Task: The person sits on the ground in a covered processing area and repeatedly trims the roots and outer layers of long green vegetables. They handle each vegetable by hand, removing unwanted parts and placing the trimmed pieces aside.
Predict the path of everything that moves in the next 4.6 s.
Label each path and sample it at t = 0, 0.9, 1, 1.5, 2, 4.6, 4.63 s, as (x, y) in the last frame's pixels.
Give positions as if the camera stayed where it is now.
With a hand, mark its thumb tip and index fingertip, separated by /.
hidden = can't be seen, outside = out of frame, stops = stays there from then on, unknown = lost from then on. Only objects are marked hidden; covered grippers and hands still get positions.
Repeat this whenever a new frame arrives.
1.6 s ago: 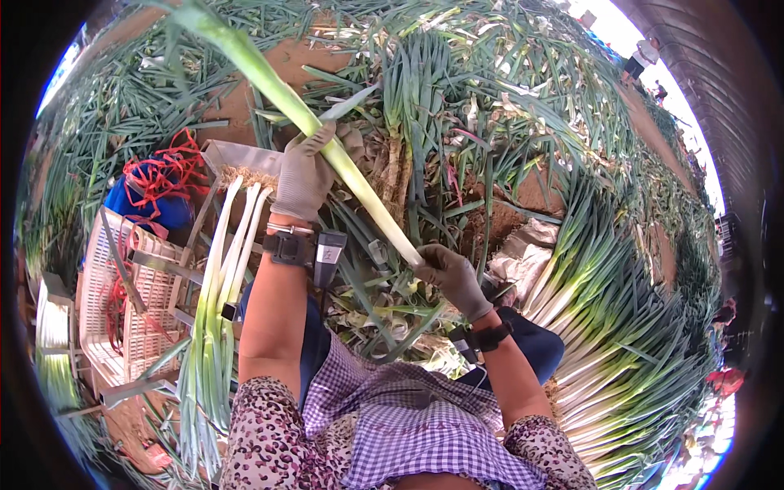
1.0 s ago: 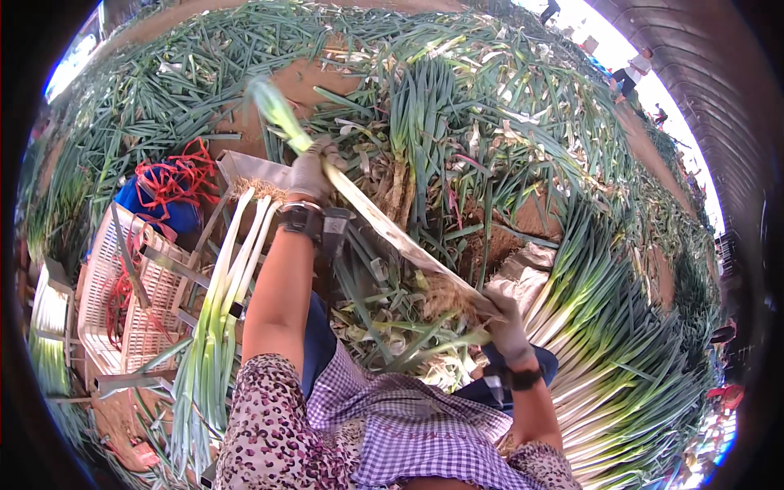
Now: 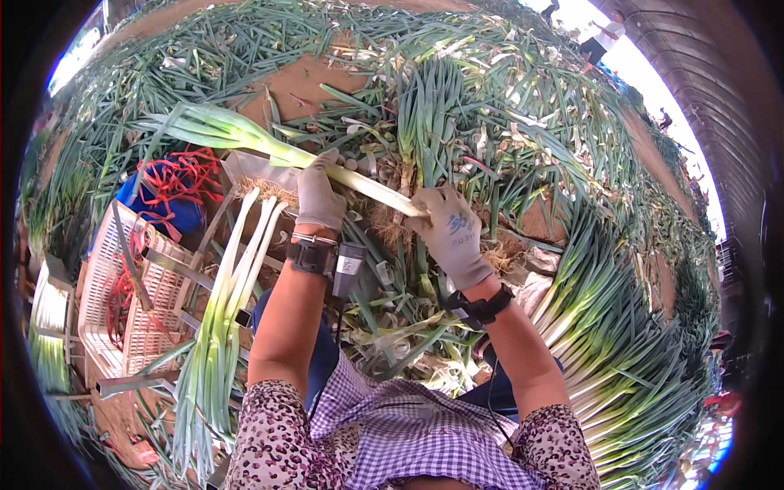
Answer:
long green onion: (321, 167) (353, 175) (348, 175) (346, 169) (365, 165) hidden hidden
left hand: (328, 149)/(330, 157) (349, 156)/(342, 159) (344, 155)/(337, 158) (340, 148)/(337, 151) (357, 149)/(357, 153) (425, 249)/(428, 238) (425, 251)/(429, 239)
right hand: (412, 219)/(418, 202) (470, 220)/(481, 217) (516, 225)/(526, 225) (489, 255)/(509, 230) (467, 250)/(477, 241) (403, 227)/(410, 229) (401, 228)/(409, 230)

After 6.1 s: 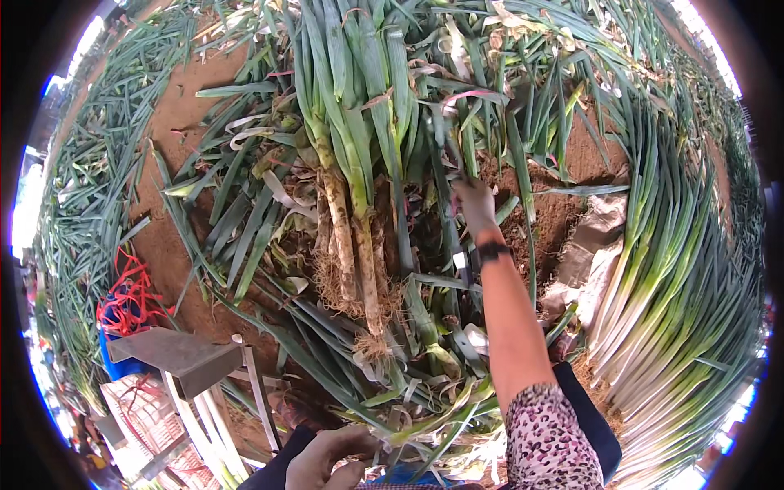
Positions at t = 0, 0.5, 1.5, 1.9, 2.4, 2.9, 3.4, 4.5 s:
pink plastic tie string: (458, 190) (453, 215) (440, 265) outside outside outside outside hidden
left hand: (358, 462)/(359, 428) (364, 460)/(365, 427) (377, 477)/(381, 445) (389, 454)/(397, 428) (376, 484)/(385, 463) outside outside/(281, 483) (380, 458)/(399, 441)
right hand: (465, 182)/(464, 180) (456, 209)/(454, 206) (447, 260)/(448, 263) (443, 448)/(447, 443) (489, 430)/(489, 411) outside/(422, 488) (390, 485)/(395, 471) unknown

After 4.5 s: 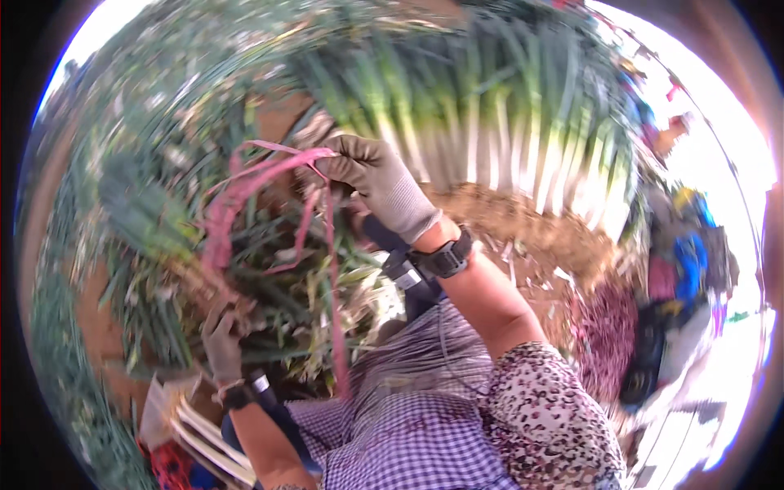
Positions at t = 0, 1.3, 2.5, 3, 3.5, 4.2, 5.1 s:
long green onion: (189, 256) (189, 256) (211, 295) (193, 306) (220, 291) (202, 291) (191, 310)
left hand: (232, 314)/(231, 299) (166, 342)/(163, 330) (169, 328)/(172, 314) (158, 344)/(151, 337) (181, 324)/(179, 319) (165, 339)/(155, 325) (154, 342)/(146, 340)
right hand: (326, 164)/(324, 175) (237, 289)/(239, 279) (330, 302)/(324, 287) (189, 340)/(183, 328) (215, 330)/(213, 321) (227, 330)/(198, 305) (215, 345)/(210, 344)

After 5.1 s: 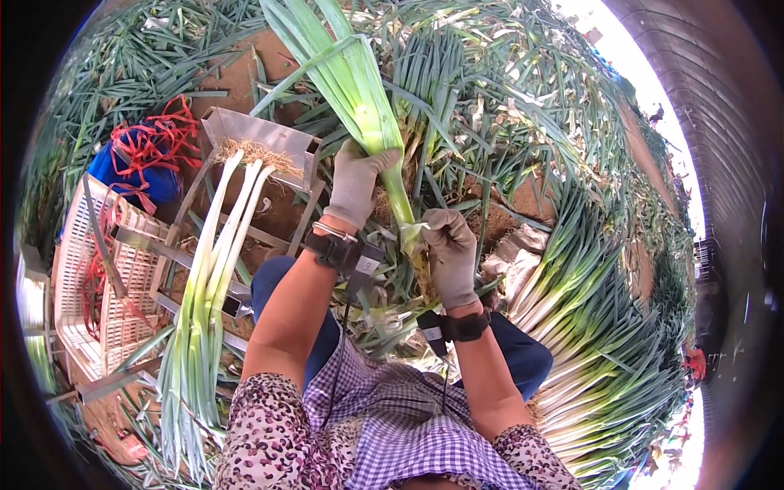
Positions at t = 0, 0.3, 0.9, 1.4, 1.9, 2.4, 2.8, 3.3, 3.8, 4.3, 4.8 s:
long green onion: (392, 178) (365, 168) (387, 198) (357, 165) (375, 164) (390, 170) (374, 162) (361, 160) (374, 146) (346, 160) (364, 170)
whitish peeled onion skin: hidden hidden hidden hidden hidden hidden hidden hidden (440, 297) (422, 257) (431, 284)
left hand: (394, 151)/(387, 137) (368, 130)/(360, 120) (391, 165)/(377, 147) (358, 121)/(338, 108) (372, 126)/(353, 114) (390, 134)/(387, 133) (377, 123)/(377, 122) (346, 108)/(373, 98) (385, 136)/(389, 142) (356, 150)/(354, 156) (374, 168)/(366, 173)
right hand: (424, 237)/(430, 235) (432, 319)/(431, 306) (426, 311)/(431, 313) (426, 323)/(429, 320) (386, 224)/(388, 196) (480, 293)/(480, 286) (449, 289)/(450, 282) (435, 296)/(428, 288) (424, 263)/(414, 270) (440, 264)/(449, 244) (423, 272)/(436, 270)

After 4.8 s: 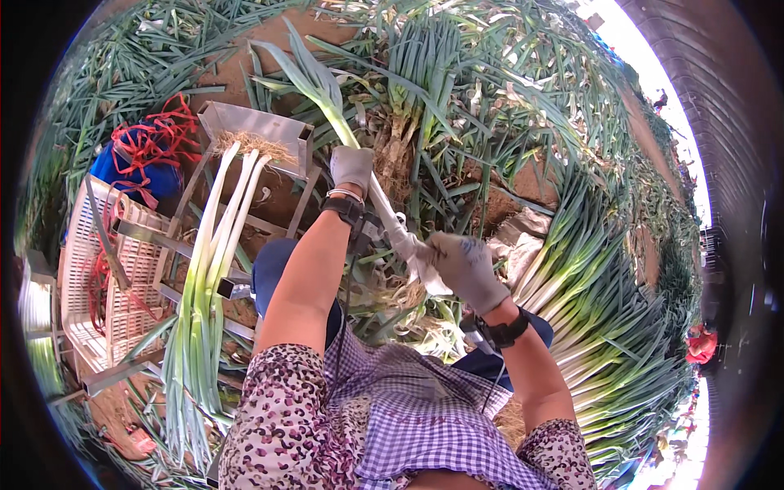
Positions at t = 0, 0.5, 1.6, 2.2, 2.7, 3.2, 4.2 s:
long green onion: (354, 153) (360, 159) (359, 156) (364, 130) (351, 109) (334, 117) (426, 129)
whitish peeled onion skin: (423, 263) (444, 314) (401, 279) stops
left hand: (367, 152)/(360, 158) (376, 161)/(369, 167) (380, 150)/(377, 157) (371, 115)/(374, 122) (354, 102)/(364, 105) (331, 111)/(334, 114) (398, 110)/(394, 114)
right hand: (416, 252)/(430, 251) (452, 313)/(465, 322) (475, 280)/(483, 257) (435, 261)/(445, 224) (462, 203)/(473, 182) (448, 195)/(454, 186) (529, 246)/(546, 227)

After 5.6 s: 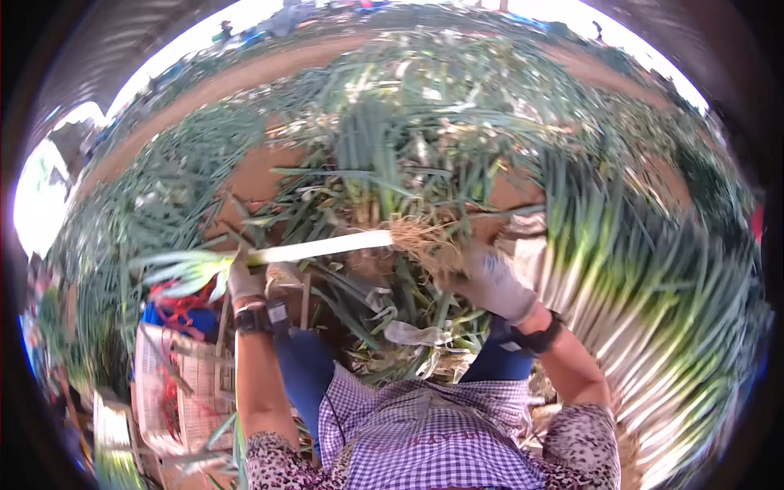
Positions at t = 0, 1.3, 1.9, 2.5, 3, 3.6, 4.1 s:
long green onion: (263, 256) (599, 298) hidden hidden hidden hidden hidden
long green onion: hidden (381, 183) (362, 195) (368, 220) (342, 259) (321, 257) (328, 265)
left hand: (251, 249)/(250, 247) (354, 276)/(354, 272) (369, 274)/(369, 270) (367, 264)/(367, 262) (326, 235)/(340, 232) (324, 242)/(324, 231) (332, 242)/(336, 233)
right hand: (445, 282)/(439, 270) (577, 342)/(585, 339) (360, 246)/(374, 231) (409, 278)/(410, 272) (446, 335)/(446, 311) (409, 302)/(420, 287) (367, 278)/(368, 271)

